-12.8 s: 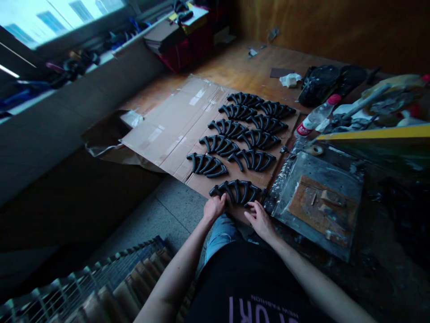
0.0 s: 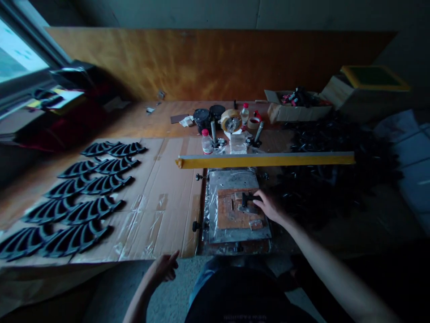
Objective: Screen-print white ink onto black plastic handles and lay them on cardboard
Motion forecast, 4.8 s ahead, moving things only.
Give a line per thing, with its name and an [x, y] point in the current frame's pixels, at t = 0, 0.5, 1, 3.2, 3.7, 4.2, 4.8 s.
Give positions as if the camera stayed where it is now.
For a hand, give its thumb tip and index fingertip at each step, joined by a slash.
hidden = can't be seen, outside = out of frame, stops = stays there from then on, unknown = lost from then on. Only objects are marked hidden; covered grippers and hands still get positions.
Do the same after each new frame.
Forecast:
yellow-edged printing screen frame: [259, 158] [259, 158] [251, 207] [256, 155] [256, 155] [249, 208] [240, 205]
small clear squeegee: [237, 144] [237, 144] [237, 144] [237, 144] [237, 144] [237, 144] [243, 210]
black plastic handle: [250, 198] [237, 199] hidden hidden [184, 218] stops
black plastic handle: hidden hidden hidden [258, 193] [251, 201] hidden hidden
left hand: [182, 249]/[177, 268] [190, 187]/[195, 185] [201, 198]/[208, 196] unknown
right hand: [255, 200]/[252, 197] [234, 209]/[232, 195] [273, 189]/[267, 189] [265, 197]/[260, 196] [258, 201]/[251, 197] [269, 188]/[264, 187] [249, 208]/[246, 211]

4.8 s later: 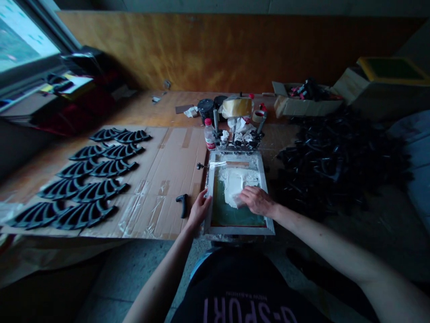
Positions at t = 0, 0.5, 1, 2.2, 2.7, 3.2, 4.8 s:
yellow-edged printing screen frame: [237, 192] [239, 193] [253, 157] [259, 138] stops
small clear squeegee: [241, 198] [243, 196] [240, 136] stops
left hand: [211, 196]/[208, 190] [212, 196]/[208, 189] [190, 149]/[204, 151] unknown
right hand: [246, 198]/[243, 200] [240, 197]/[236, 195] [262, 168]/[266, 171] [268, 152]/[266, 153] [259, 139]/[258, 139] [265, 165]/[263, 165] unknown

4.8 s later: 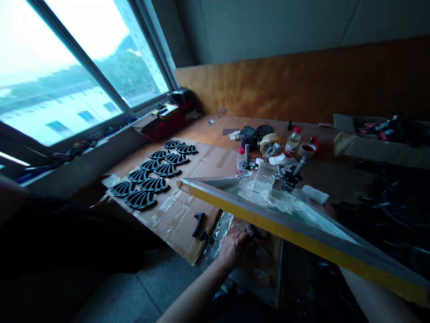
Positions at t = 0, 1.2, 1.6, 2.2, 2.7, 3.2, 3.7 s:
yellow-edged printing screen frame: [279, 214] [279, 214] [279, 214] [279, 214] [279, 214] [279, 214] [223, 261]
black plastic handle: [251, 231] hidden hidden hidden [258, 236] [249, 237] hidden

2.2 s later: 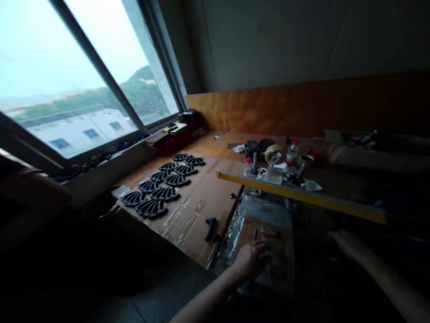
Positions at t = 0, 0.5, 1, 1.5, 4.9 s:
yellow-edged printing screen frame: [289, 191] [289, 191] [289, 191] [259, 229] [259, 237]
black plastic handle: hidden [269, 229] [258, 231] hidden [203, 223]
left hand: [270, 259]/[272, 253] [231, 236]/[233, 234] [231, 205]/[233, 202] [227, 210]/[234, 214] [228, 221]/[233, 219]
right hand: [334, 233]/[326, 233] [286, 236]/[286, 232] [267, 240]/[267, 230] unknown

